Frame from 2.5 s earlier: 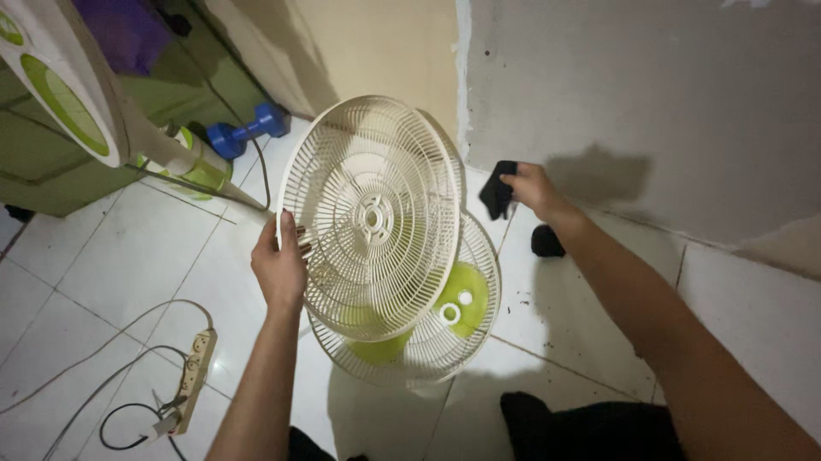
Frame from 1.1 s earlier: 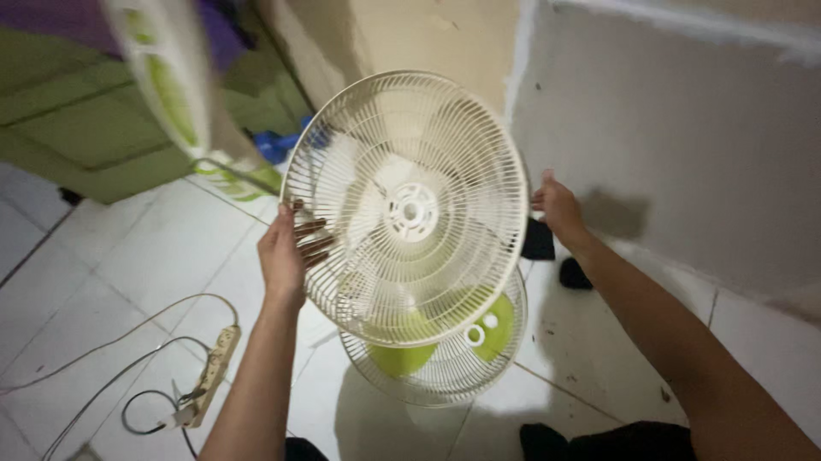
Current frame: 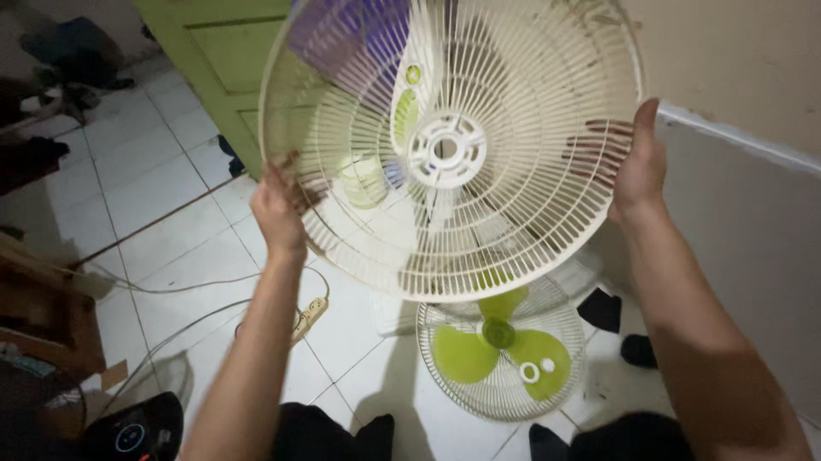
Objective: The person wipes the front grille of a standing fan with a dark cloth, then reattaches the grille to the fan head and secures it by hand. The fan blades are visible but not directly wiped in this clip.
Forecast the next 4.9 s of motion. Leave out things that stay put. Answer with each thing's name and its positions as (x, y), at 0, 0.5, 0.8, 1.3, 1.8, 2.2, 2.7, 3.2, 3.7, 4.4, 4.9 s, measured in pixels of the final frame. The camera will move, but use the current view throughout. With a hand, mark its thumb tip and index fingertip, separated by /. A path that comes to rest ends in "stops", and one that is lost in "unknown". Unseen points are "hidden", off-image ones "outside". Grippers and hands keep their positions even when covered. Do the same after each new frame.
white rear fan grille with open hub: (446, 149) (429, 71) (424, 39) outside outside outside outside outside outside outside outside
left hand: (265, 165)/(295, 157) (182, 87)/(228, 72) (179, 42)/(227, 34) outside outside outside outside outside outside outside outside/(278, 0)
right hand: (659, 104)/(593, 126) (682, 10)/outside outside outside outside outside outside outside outside outside unknown

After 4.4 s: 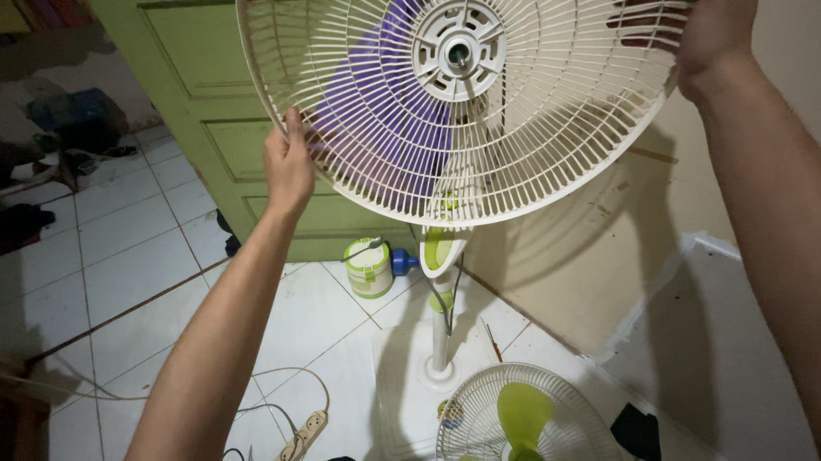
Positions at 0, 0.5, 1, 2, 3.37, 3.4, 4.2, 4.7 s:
white rear fan grille with open hub: (459, 58) (459, 60) (455, 58) (454, 59) (396, 205) stops
left hand: (292, 110)/(319, 122) (300, 114)/(312, 135) (299, 114)/(306, 125) (278, 114)/(248, 93) (484, 389)/(473, 375) (481, 392)/(469, 379) (444, 425)/(417, 410) outside/(483, 448)

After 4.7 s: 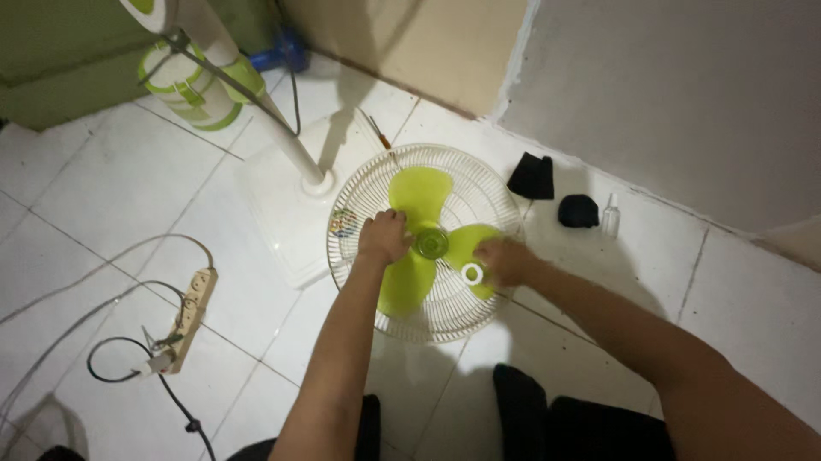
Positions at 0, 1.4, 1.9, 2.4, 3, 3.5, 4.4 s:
white plastic ring nut: (472, 274) hidden hidden (383, 182) (349, 93) outside hidden
white front fan grille: (428, 243) (426, 237) (404, 235) (401, 228) (375, 230) stops
green three-blade fan propeller: (431, 242) (431, 242) (412, 240) (410, 234) (394, 246) stops
small white blade cap: hidden (430, 213) (342, 211) stops
left hand: (410, 245)/(400, 222) (366, 239)/(351, 215) (343, 231)/(340, 236) (339, 228)/(337, 231) (292, 187)/(292, 199) outside unknown
right hand: (485, 284)/(476, 255) (451, 234)/(449, 215) (393, 212)/(395, 196) (397, 200)/(402, 177) (368, 125)/(383, 78) outside unknown

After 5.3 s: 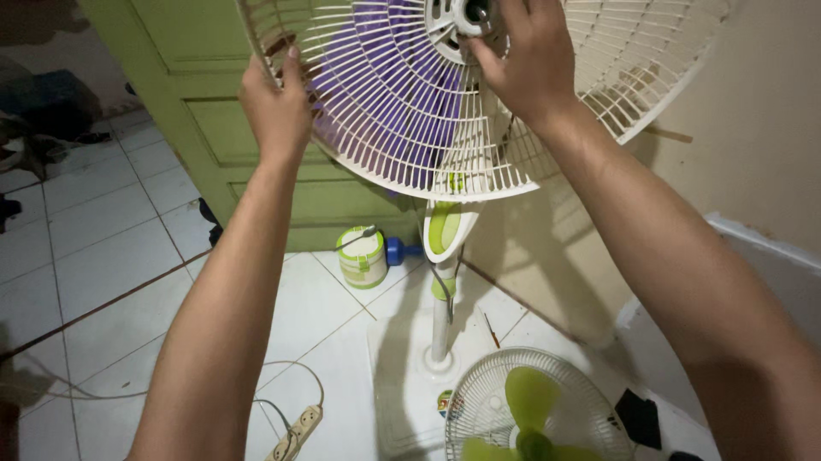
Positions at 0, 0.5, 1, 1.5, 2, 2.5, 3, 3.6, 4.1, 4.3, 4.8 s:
white rear fan grille with open hub: (464, 51) (464, 18) (459, 29) (455, 22) (455, 20) (452, 17) (455, 13) (456, 18) (459, 16) (458, 19) (463, 13)
white plastic ring nut: (472, 15) (462, 3) (463, 4) (465, 2) (465, 3) (463, 3) outside (463, 0) (464, 2) (468, 8) (468, 8)
left hand: (291, 49)/(286, 38) (280, 47)/(280, 35) (281, 54)/(280, 37) (285, 56)/(284, 44) (285, 55)/(285, 39) (287, 58)/(289, 47) (287, 55)/(291, 44) (286, 47)/(289, 41) (286, 46)/(287, 38) (287, 49)/(287, 37) (304, 44)/(234, 25)
right hand: (474, 47)/outside (461, 41)/outside (457, 38)/outside (450, 38)/outside (452, 31)/outside (449, 37)/outside (446, 27)/outside (455, 37)/outside (457, 39)/outside (465, 52)/outside (468, 40)/outside

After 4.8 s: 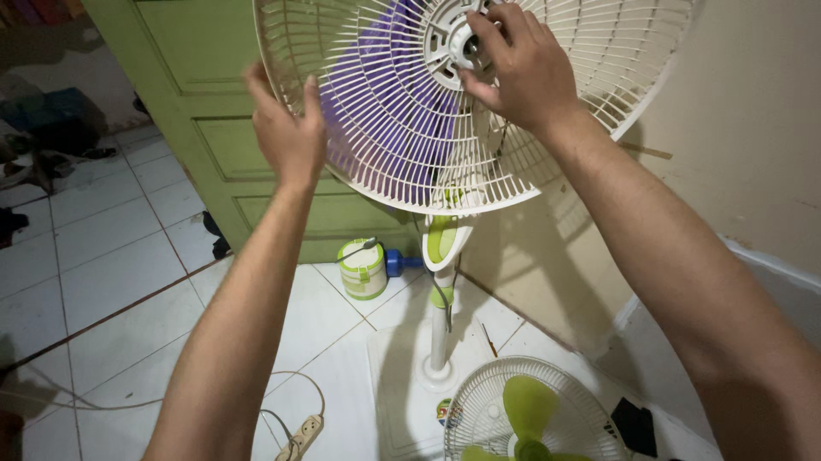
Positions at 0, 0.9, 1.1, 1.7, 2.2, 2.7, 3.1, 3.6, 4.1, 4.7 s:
white plastic ring nut: (467, 45) (464, 44) (450, 44) (519, 59) (521, 57) (466, 37) (454, 47) (456, 44) (452, 43) (449, 42)
left hand: (315, 78)/(250, 61) (441, 93)/(436, 1) (448, 90)/outside (453, 96)/outside (449, 103)/(434, 1) (450, 105)/(433, 3) (447, 106)/(429, 1) (442, 105)/(429, 0) (439, 108)/(422, 1) (440, 108)/(419, 5)
right hand: (467, 73)/(478, 24) (470, 76)/(476, 19) (458, 82)/(465, 19) (483, 91)/(500, 14) (487, 83)/(501, 9) (462, 65)/(468, 16) (458, 74)/(460, 23) (461, 76)/(458, 34) (461, 76)/(458, 22) (455, 75)/(451, 24)

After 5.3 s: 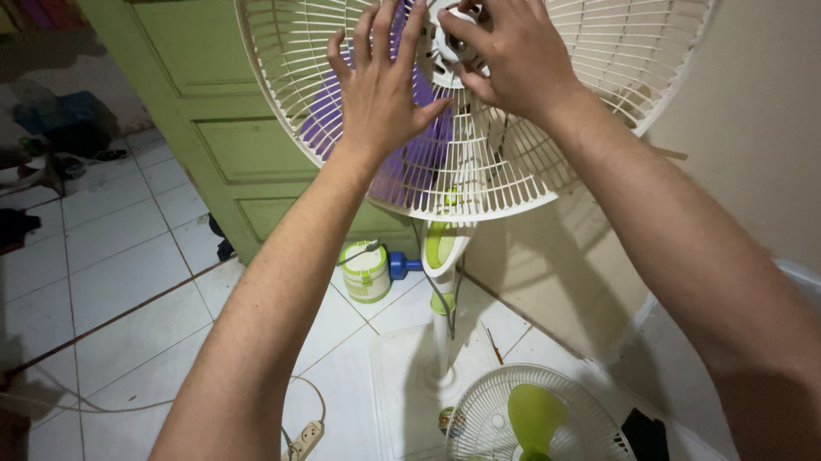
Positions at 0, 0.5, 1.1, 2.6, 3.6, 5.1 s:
left hand: (445, 106)/(419, 4) (445, 111)/(418, 7) (446, 113)/(418, 10) (444, 115)/(415, 14) (300, 46)/(239, 35) (293, 87)/(294, 83)
right hand: (466, 72)/(451, 25) (452, 68)/(468, 17) (463, 71)/(469, 19) (458, 73)/(463, 15) (452, 73)/(475, 23) (451, 66)/(476, 18)

